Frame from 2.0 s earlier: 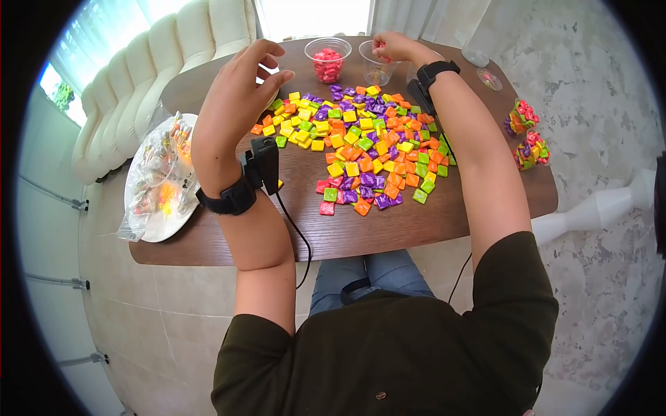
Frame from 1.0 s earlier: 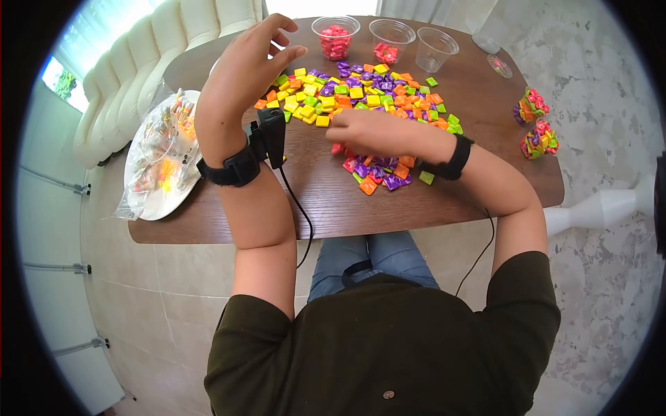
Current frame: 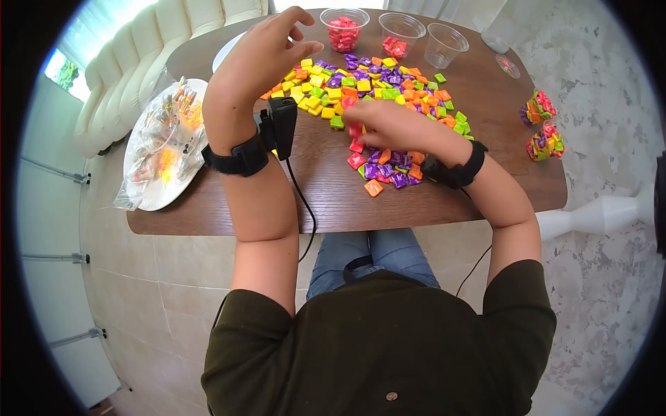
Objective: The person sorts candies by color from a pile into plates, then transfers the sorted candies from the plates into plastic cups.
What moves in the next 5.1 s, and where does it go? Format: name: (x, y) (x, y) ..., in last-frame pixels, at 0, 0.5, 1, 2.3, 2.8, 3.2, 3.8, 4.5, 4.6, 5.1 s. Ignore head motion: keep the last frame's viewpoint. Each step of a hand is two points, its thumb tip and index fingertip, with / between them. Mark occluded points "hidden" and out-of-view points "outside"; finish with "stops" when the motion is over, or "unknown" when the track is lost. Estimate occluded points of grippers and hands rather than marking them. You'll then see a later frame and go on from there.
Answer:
small bunch of red candies: (354, 125) (355, 107) (350, 134) (339, 154) (336, 123) (398, 19) (401, 46) stops
left hand: (319, 45)/(309, 25) (320, 48)/(307, 27) (331, 53)/(322, 32) (328, 52)/(320, 32) (330, 53)/(317, 31) (325, 50)/(312, 28) (368, 106)/(371, 90) (355, 122)/(359, 111) (351, 115)/(355, 104) (373, 96)/(372, 97)
right hand: (363, 135)/(352, 124) (356, 113)/(354, 109) (353, 136)/(349, 132) (346, 167)/(352, 146) (341, 132)/(338, 115) (397, 20)/(398, 12) (397, 107)/(391, 89) (394, 146)/(384, 140) (398, 144)/(389, 138) (407, 144)/(393, 136)

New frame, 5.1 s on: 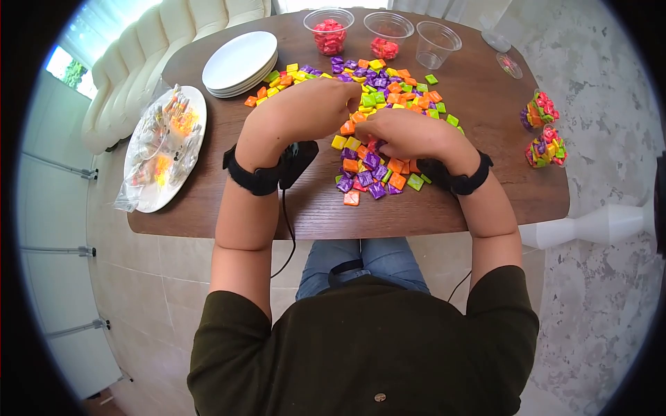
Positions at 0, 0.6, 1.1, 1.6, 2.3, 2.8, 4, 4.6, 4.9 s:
small bunch of red candies: (352, 103) hidden hidden hidden (319, 49) (305, 46) (389, 42) stops
left hand: (342, 105)/(343, 105) (321, 83)/(324, 72) (328, 86)/(323, 69) (351, 92)/(339, 86) (325, 33)/(335, 40) (307, 25)/(314, 31) (397, 11)/outside (332, 77)/(347, 71) (289, 77)/(301, 64)
right hand: (385, 152)/(370, 143) (378, 149)/(365, 141) (376, 143)/(364, 133) (369, 135)/(367, 125) (365, 187)/(352, 168) (364, 122)/(361, 113) (475, 56)/(479, 42) (448, 74)/(450, 57) (437, 79)/(437, 61)

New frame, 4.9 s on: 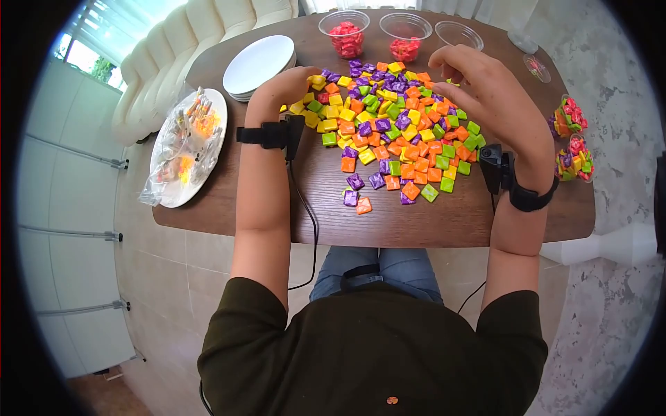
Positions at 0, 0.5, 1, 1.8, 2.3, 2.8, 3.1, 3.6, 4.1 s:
small bunch of red candies: hidden hidden hidden (319, 78) (332, 87) (270, 38) (212, 32) (193, 26) (212, 14)
left hand: (304, 82)/(317, 69) (311, 90)/(321, 69) (316, 97)/(321, 80) (325, 92)/(327, 80) (328, 96)/(331, 89) (274, 40)/(281, 30) (198, 32)/(215, 17) (177, 32)/(198, 15) (196, 16)/(212, 10)
right hand: (444, 85)/(444, 66) (439, 95)/(437, 71) (435, 97)/(433, 72) (437, 96)/(435, 75) (407, 102)/(384, 91) (375, 101)/(367, 93) (292, 118)/(274, 109) (387, 103)/(377, 89) (405, 130)/(392, 101)

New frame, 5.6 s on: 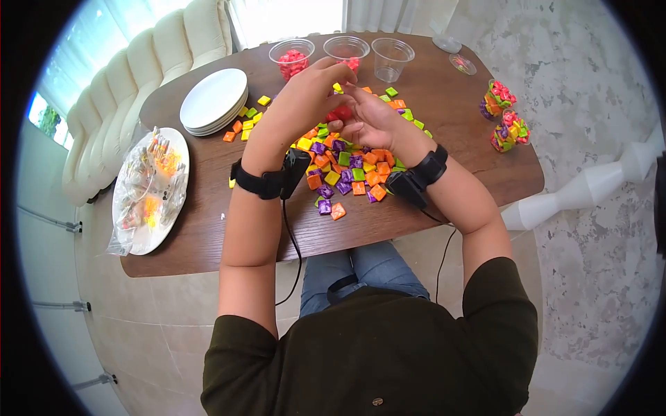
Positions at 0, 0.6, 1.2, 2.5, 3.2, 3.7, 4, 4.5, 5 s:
small bunch of red candies: (340, 112) (352, 38) (345, 65) stops
left hand: (347, 93)/(350, 77) (267, 63)/(259, 50) (327, 148)/(328, 103) (307, 103)/(311, 94) (297, 96)/(298, 80) (236, 100)/(238, 95) (263, 120)/(259, 113) (258, 132)/(256, 122) (246, 147)/(245, 129)
right hand: (341, 85)/(327, 100) (341, 27)/(353, 19) (423, 144)/(412, 109) (358, 115)/(344, 103) (369, 70)/(365, 58) (372, 73)/(371, 63) (399, 93)/(388, 82) (323, 93)/(310, 90) (264, 116)/(246, 114)

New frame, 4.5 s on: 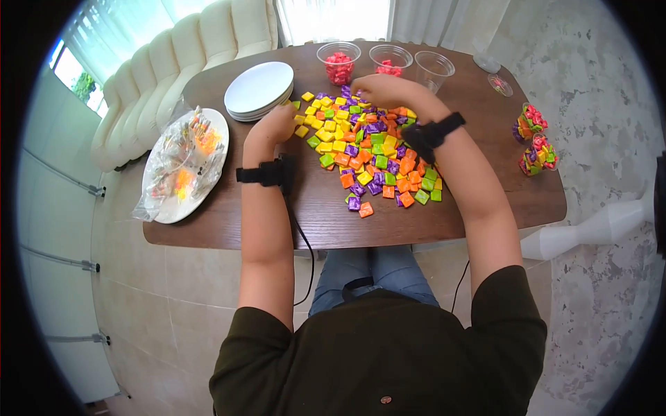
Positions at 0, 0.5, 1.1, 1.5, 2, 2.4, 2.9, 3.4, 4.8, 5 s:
left hand: (299, 124)/(298, 115) (286, 138)/(287, 120) (296, 131)/(306, 118) (248, 91)/(254, 78) (289, 115)/(290, 106) (311, 149)/(308, 128) (346, 104)/(348, 95) (373, 100)/(378, 93) (389, 94)/(393, 95) (384, 92)/(389, 91)
right hand: (365, 97)/(353, 92) (307, 111)/(289, 107) (319, 112)/(309, 113) (293, 167)/(283, 161) (340, 144)/(337, 140) (422, 110)/(415, 100) (423, 124)/(416, 113) (420, 122)/(416, 111) (418, 99)/(420, 94) (414, 113)/(414, 103)

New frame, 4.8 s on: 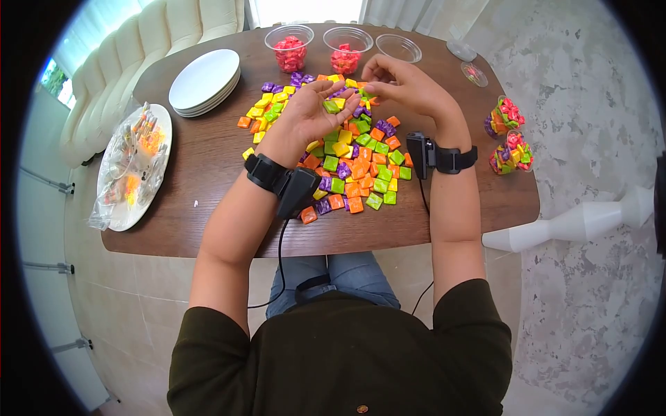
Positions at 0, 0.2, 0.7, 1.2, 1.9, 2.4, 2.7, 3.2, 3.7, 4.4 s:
handful of green candies: (331, 105) (331, 100) (328, 100) (324, 96) (325, 98) (327, 97) (337, 100) (229, 40) (206, 73) (204, 79)
left hand: (337, 84)/(344, 84) (332, 81)/(340, 80) (329, 81)/(333, 77) (324, 77)/(334, 77) (324, 77)/(335, 78) (320, 78)/(334, 77) (326, 79)/(340, 82) (242, 43)/(241, 37) (206, 84)/(213, 71) (330, 129)/(340, 113)
right hand: (371, 90)/(374, 84) (366, 105)/(367, 94) (374, 107)/(370, 97) (369, 132)/(364, 115) (367, 115)/(372, 107) (367, 124)/(370, 112) (355, 85)/(361, 72) (370, 95)/(368, 74) (374, 104)/(373, 83) (364, 122)/(362, 113)

